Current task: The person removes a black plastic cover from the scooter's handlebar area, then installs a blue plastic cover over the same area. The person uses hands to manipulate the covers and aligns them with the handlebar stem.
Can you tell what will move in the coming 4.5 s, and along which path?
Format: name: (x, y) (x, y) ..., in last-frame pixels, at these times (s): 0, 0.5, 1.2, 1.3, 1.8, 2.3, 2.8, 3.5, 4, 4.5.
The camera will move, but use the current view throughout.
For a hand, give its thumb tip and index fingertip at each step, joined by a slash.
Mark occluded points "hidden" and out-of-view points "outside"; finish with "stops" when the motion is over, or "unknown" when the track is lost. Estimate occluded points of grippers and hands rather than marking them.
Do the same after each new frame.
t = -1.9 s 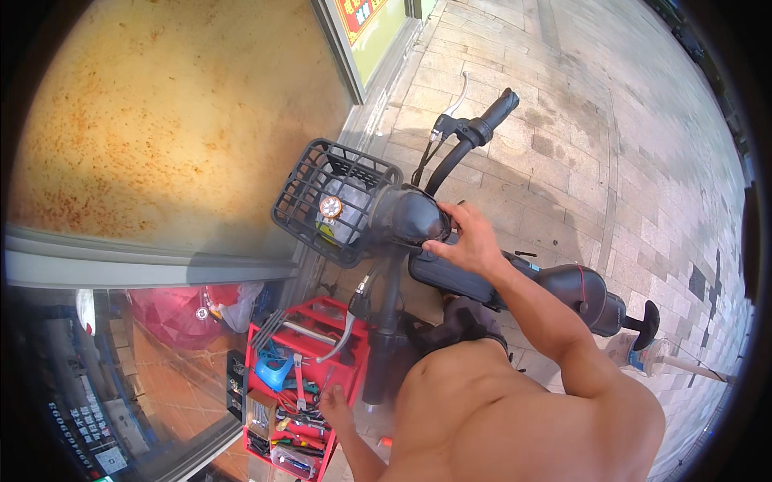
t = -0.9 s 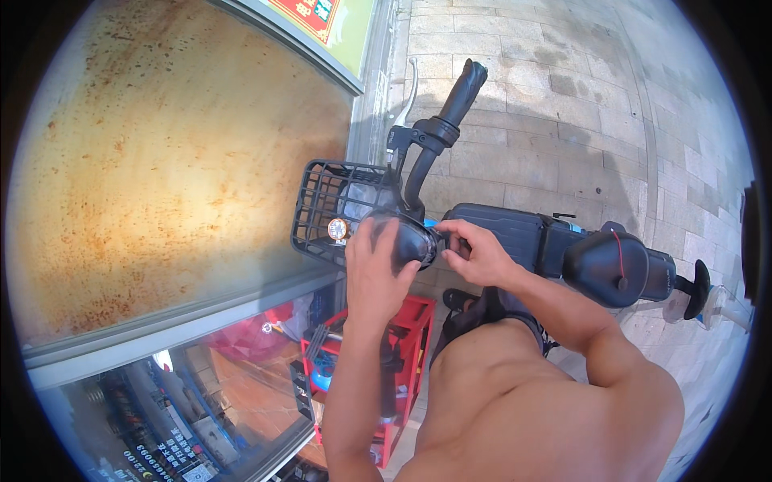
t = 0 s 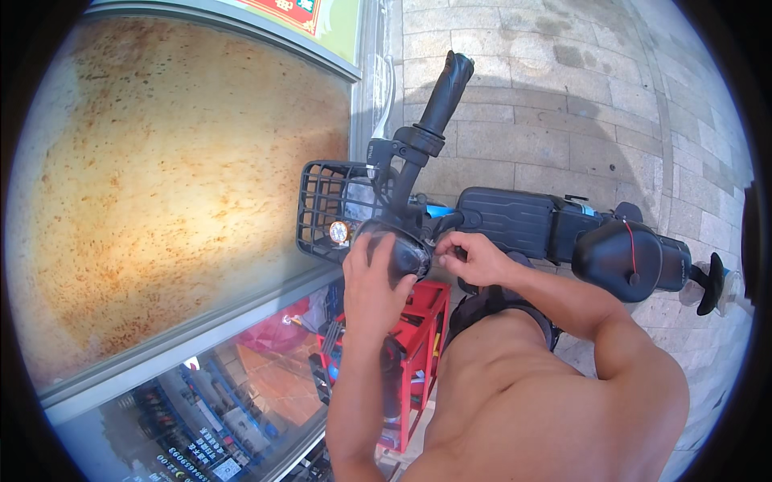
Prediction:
black-handled screwdriver: (458, 253) (472, 250) (475, 257) (474, 258) (475, 251) (477, 250) (479, 255) hidden hidden hidden
black-headed scooter key: hidden hidden (453, 263) (453, 264) (457, 245) (464, 251) (470, 251) (456, 227) (452, 215) (458, 206)
left hand: (410, 282)/(389, 237) (409, 286)/(394, 239) (411, 289)/(402, 243) (413, 289)/(402, 243) (414, 284)/(372, 243) (418, 290)/(370, 250) (419, 284)/(369, 254) (455, 311)/(420, 278) (471, 325)/(436, 294) (456, 367)/(451, 362)
right hand: (443, 261)/(440, 254) (457, 257)/(455, 251) (462, 263)/(460, 259) (462, 265)/(460, 261) (463, 257)/(462, 255) (465, 258)/(466, 256) (465, 261)/(470, 259) (463, 235)/(459, 225) (447, 203)/(454, 218) (449, 194)/(461, 214)

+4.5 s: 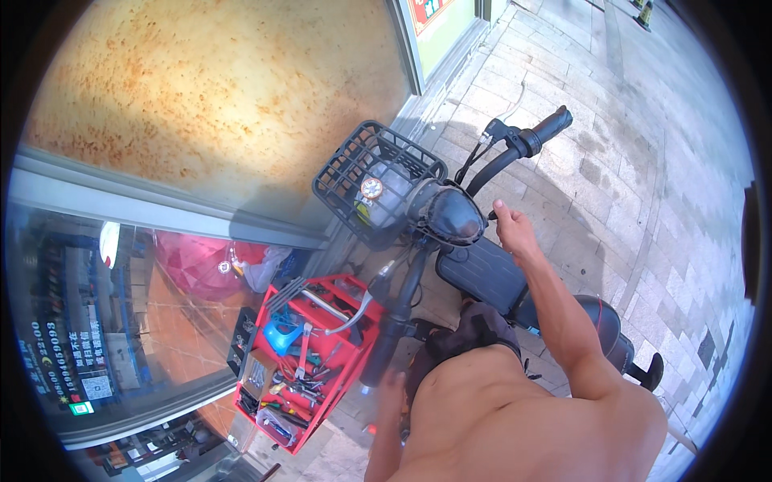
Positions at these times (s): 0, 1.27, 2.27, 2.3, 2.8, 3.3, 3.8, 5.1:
black-handled screwdriver: hidden hidden hidden hidden hidden hidden (556, 172) (544, 187)
black-headed scooter key: (493, 216) (491, 216) (489, 219) (490, 220) (486, 221) (486, 230) hidden hidden
left hand: (403, 377)/(396, 372) (394, 395)/(389, 389) (385, 385)/(384, 384) (385, 385)/(384, 384) (378, 387)/(376, 386) (379, 379)/(320, 354) (388, 370)/(337, 333) (390, 367)/(339, 334)
right hand: (494, 202)/(490, 225) (495, 204)/(492, 219) (490, 204)/(493, 224) (490, 205)/(492, 224) (488, 207)/(487, 228) (486, 217)/(493, 235) (573, 142)/(553, 150) (556, 160)/(538, 161)

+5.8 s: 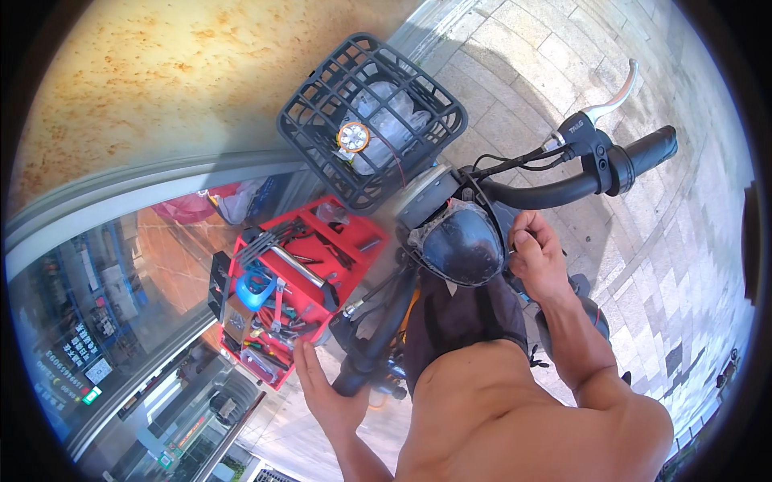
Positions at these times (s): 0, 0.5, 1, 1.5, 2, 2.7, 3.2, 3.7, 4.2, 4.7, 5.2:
blue plastic cover: (256, 289) (256, 289) (256, 289) (256, 289) (256, 289) (256, 289) (256, 289) (256, 284) (250, 289) (253, 318) (263, 310)
black-handled screwdriver: (527, 239) (530, 239) (536, 238) (540, 237) (566, 236) hidden hidden (569, 245) (547, 241) (539, 238) hidden
black-headed scooter key: (511, 251) (515, 246) (517, 241) hidden hidden hidden hidden hidden hidden (532, 212) hidden
left hand: (362, 378)/(307, 342) (361, 378)/(306, 341) (364, 375)/(310, 340) (352, 391)/(302, 359) (314, 337)/(309, 329) (257, 301)/(252, 296) (322, 345)/(322, 340) (274, 292)/(259, 288) (262, 302)/(264, 300) (270, 335)/(271, 334) (281, 338)/(279, 334)
right hand: (517, 230)/(516, 231) (523, 243)/(515, 240) (527, 229)/(523, 240) (549, 196)/(545, 223) (573, 178)/(571, 209) (578, 168)/(574, 188) (589, 203)/(564, 207) (590, 195)/(569, 205) (557, 192)/(548, 214) (541, 197)/(529, 210) (555, 251)/(544, 239)

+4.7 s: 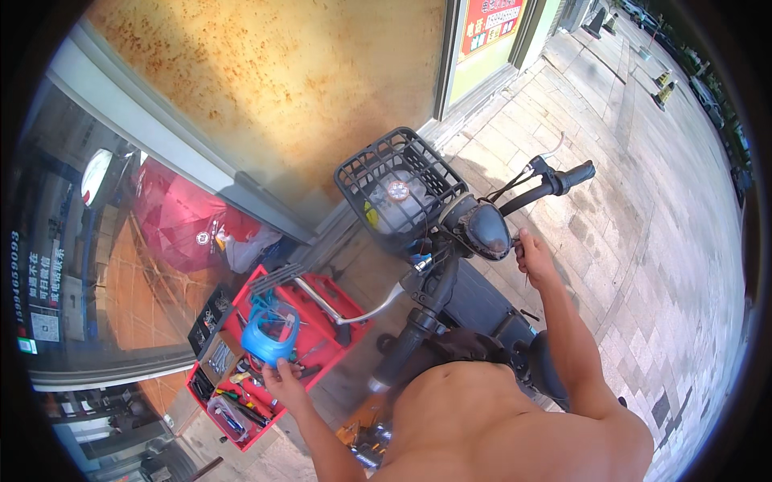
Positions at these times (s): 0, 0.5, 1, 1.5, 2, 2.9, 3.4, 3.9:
blue plastic cover: (270, 331) (290, 318) (283, 300) (282, 303) (276, 308) (275, 291) (277, 293) (268, 297)
left hand: (278, 359)/(278, 359) (300, 353)/(296, 351) (287, 335)/(277, 333) (283, 338)/(272, 335) (275, 342)/(266, 340) (274, 328)/(271, 331) (275, 330)/(271, 330) (263, 332)/(256, 331)
right hand: (521, 229)/(513, 244) (537, 253)/(527, 258) (542, 253)/(541, 271) (546, 260)/(543, 274) (541, 256)/(534, 270) (530, 248)/(530, 271) (531, 251)/(530, 266) (529, 252)/(525, 265)

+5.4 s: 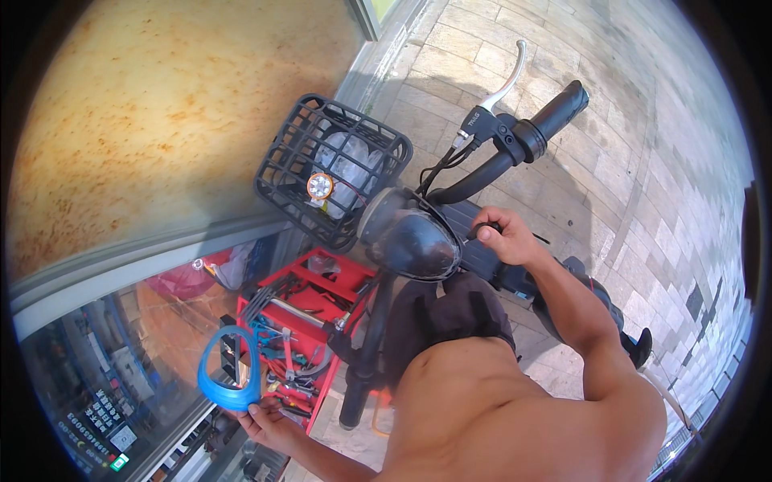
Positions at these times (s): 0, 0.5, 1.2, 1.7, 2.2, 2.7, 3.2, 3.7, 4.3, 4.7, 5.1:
blue plastic cover: (229, 371) (243, 355) (246, 338) (216, 350) (308, 287) (409, 229) (404, 217) (402, 205) (344, 213) (337, 238) (338, 243)
black-handled screwdriver: (495, 228) (502, 231) hidden hidden (523, 252) (466, 276) (472, 255) (478, 230) (454, 273) (451, 305) (459, 304)
left hand: (249, 404)/(244, 398) (259, 390)/(251, 384) (258, 373)/(248, 365) (236, 391)/(229, 382) (288, 348)/(268, 314) (372, 251)/(370, 216) (361, 230)/(362, 194) (356, 221)/(365, 175) (280, 216)/(302, 167) (277, 241)/(293, 177) (279, 259)/(282, 182)
right hand: (479, 233)/(475, 232) (489, 239)/(489, 235) (502, 232)/(511, 251) (488, 235)/(490, 238) (498, 251)/(500, 238) (431, 293)/(462, 217) (425, 270)/(454, 198) (424, 257)/(462, 175) (390, 300)/(425, 179) (390, 325)/(414, 208) (409, 317)/(419, 218)

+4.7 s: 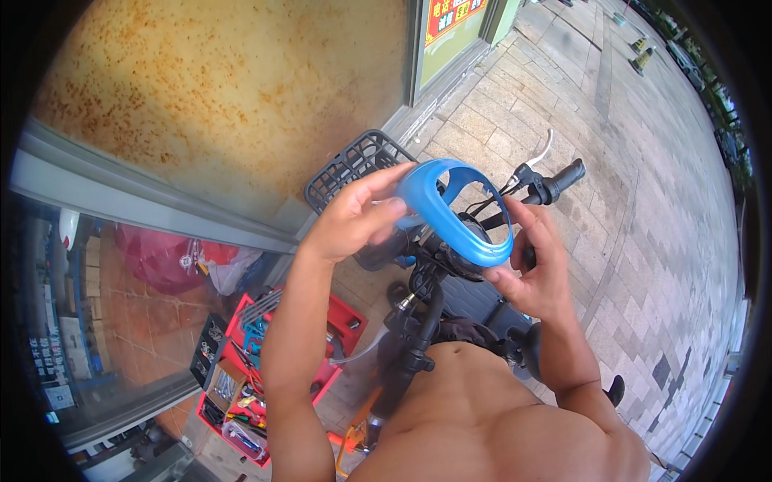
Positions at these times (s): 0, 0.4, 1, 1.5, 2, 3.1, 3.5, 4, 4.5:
blue plastic cover: (454, 211) (451, 216) (462, 211) (455, 232) (454, 233) (458, 237) (462, 241) (462, 247) (459, 251)
black-handled screwdriver: (527, 255) (525, 263) (538, 254) (538, 256) (535, 258) (538, 259) (539, 262) (538, 267) (537, 271)
left hand: (402, 204)/(413, 170) (402, 217)/(410, 169) (425, 209)/(428, 183) (413, 208)/(423, 224) (419, 219)/(428, 235) (421, 218)/(430, 229) (424, 218)/(434, 229) (421, 221)/(429, 233) (417, 222)/(427, 235)
right hand: (482, 276)/(510, 197) (486, 279)/(508, 206) (511, 259)/(518, 213) (510, 256)/(513, 207) (507, 264)/(509, 209) (507, 267)/(514, 218) (512, 273)/(516, 223) (506, 276)/(515, 227) (505, 281)/(514, 232)

